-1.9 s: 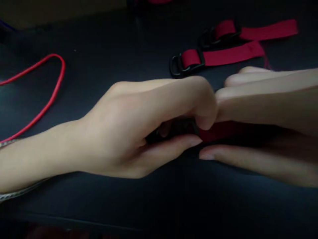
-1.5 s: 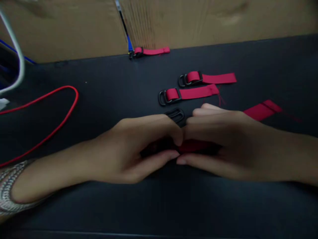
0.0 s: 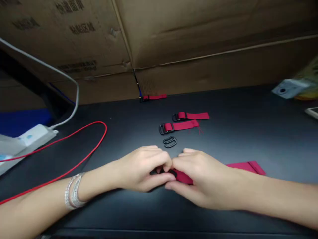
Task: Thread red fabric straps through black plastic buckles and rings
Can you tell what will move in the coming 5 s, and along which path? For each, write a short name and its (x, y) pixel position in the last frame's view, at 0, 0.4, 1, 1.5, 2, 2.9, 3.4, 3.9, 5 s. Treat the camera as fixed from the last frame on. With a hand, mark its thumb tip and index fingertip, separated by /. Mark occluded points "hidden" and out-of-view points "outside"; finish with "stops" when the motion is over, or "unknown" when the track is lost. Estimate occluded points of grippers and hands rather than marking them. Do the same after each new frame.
red fabric strap: (185, 177) (184, 164) (179, 151) (185, 147) (184, 147) (184, 143) (181, 145) (182, 148) (176, 157)
black plastic slider buckle: (172, 173) (169, 167) (165, 156) (170, 145) (170, 143) (171, 138) (170, 141) hidden hidden
left hand: (174, 178)/(164, 174) (178, 170)/(164, 161) (171, 162)/(168, 155) (175, 152)/(171, 141) (176, 151)/(169, 143) (178, 148)/(169, 140) (180, 151)/(171, 145) (181, 155)/(167, 147) (182, 156)/(165, 144)
right hand: (168, 182)/(168, 178) (168, 172)/(168, 171) (170, 158)/(172, 153) (170, 153)/(176, 153) (169, 152)/(171, 150) (171, 145)/(164, 136) (171, 149)/(162, 139) (173, 151)/(164, 148) (173, 152)/(168, 151)

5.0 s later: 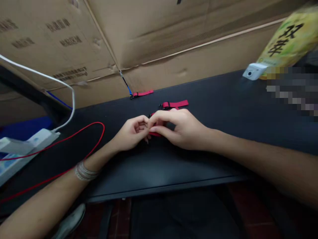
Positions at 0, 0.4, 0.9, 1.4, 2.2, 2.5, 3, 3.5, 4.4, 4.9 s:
red fabric strap: (155, 133) (159, 133) (158, 133) (158, 135) (158, 133) (160, 134) (162, 137) (158, 131) (161, 129) (154, 120)
black plastic slider buckle: hidden (153, 132) (154, 129) hidden hidden hidden hidden hidden (154, 129) (161, 120)
left hand: (161, 132)/(151, 129) (159, 136)/(153, 132) (160, 137)/(153, 131) (159, 138)/(155, 133) (161, 137)/(155, 132) (159, 134)/(156, 128) (161, 134)/(155, 130) (161, 134)/(156, 134) (157, 132)/(152, 133) (149, 120)/(144, 122)
right hand: (151, 129)/(149, 130) (156, 129)/(151, 126) (158, 130)/(151, 125) (157, 132)/(150, 127) (158, 131)/(150, 128) (157, 131)/(150, 127) (157, 132)/(152, 127) (155, 133)/(153, 130) (155, 134)/(151, 127) (162, 127)/(160, 119)

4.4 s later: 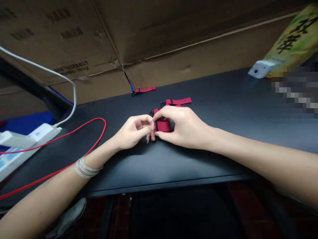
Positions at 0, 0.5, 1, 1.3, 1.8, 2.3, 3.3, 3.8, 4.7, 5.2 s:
red fabric strap: (163, 126) (156, 117) (157, 121) (159, 119) (167, 103) (161, 123) (162, 122) stops
black plastic slider buckle: (157, 125) (164, 117) (165, 121) (170, 118) (180, 104) (177, 122) (178, 121) (178, 117) stops
black plastic double ring: hidden (153, 124) (153, 124) (153, 124) (153, 124) (141, 125) (142, 122) stops
left hand: (160, 129)/(154, 130) (152, 117)/(146, 119) (159, 120)/(150, 122) (157, 119)/(149, 121) (155, 127)/(154, 120) (153, 127)/(151, 125) (148, 124)/(153, 119) (147, 123)/(154, 116) stops
right hand: (157, 131)/(154, 124) (164, 124)/(162, 116) (167, 126)/(168, 121) (173, 125)/(173, 119) (176, 112)/(174, 103) (167, 128)/(168, 125) (165, 126)/(169, 124) stops

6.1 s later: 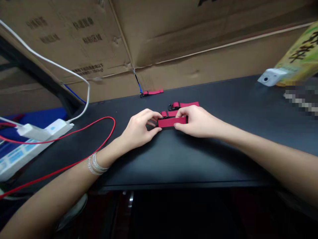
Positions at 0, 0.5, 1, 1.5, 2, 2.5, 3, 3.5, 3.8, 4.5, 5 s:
right hand: (176, 126)/(179, 124) (176, 126)/(178, 125) (176, 126)/(178, 125) (175, 126)/(178, 125) (175, 126)/(178, 126) (175, 126)/(178, 125) (175, 121)/(171, 120) stops

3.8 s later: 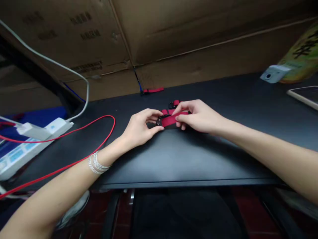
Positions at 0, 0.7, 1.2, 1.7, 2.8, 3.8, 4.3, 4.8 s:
black plastic slider buckle: (189, 113) (190, 113) (189, 113) (188, 116) (188, 115) (187, 116) (184, 122) (182, 124)
black plastic double ring: (159, 121) (160, 121) (160, 123) (161, 121) (164, 123) (164, 124) (167, 127) (166, 126)
left hand: (164, 128)/(163, 116) (161, 127)/(163, 117) (165, 130)/(165, 119) (163, 128)/(165, 117) (167, 131)/(167, 118) (169, 130)/(167, 121) (171, 136)/(169, 123) (169, 126)/(165, 120)
right hand: (177, 119)/(174, 118) (178, 119)/(174, 118) (177, 119)/(173, 118) (173, 121)/(168, 118) (176, 119)/(172, 116) (175, 121)/(171, 118) (169, 127)/(165, 123) (165, 132)/(163, 121)

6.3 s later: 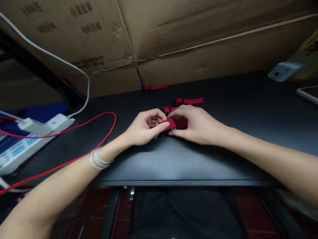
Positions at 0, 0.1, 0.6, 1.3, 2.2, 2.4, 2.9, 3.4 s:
left hand: (175, 126)/(166, 125) (175, 125)/(166, 125) (176, 127)/(165, 126) (177, 128)/(166, 126) (169, 130)/(163, 127) stops

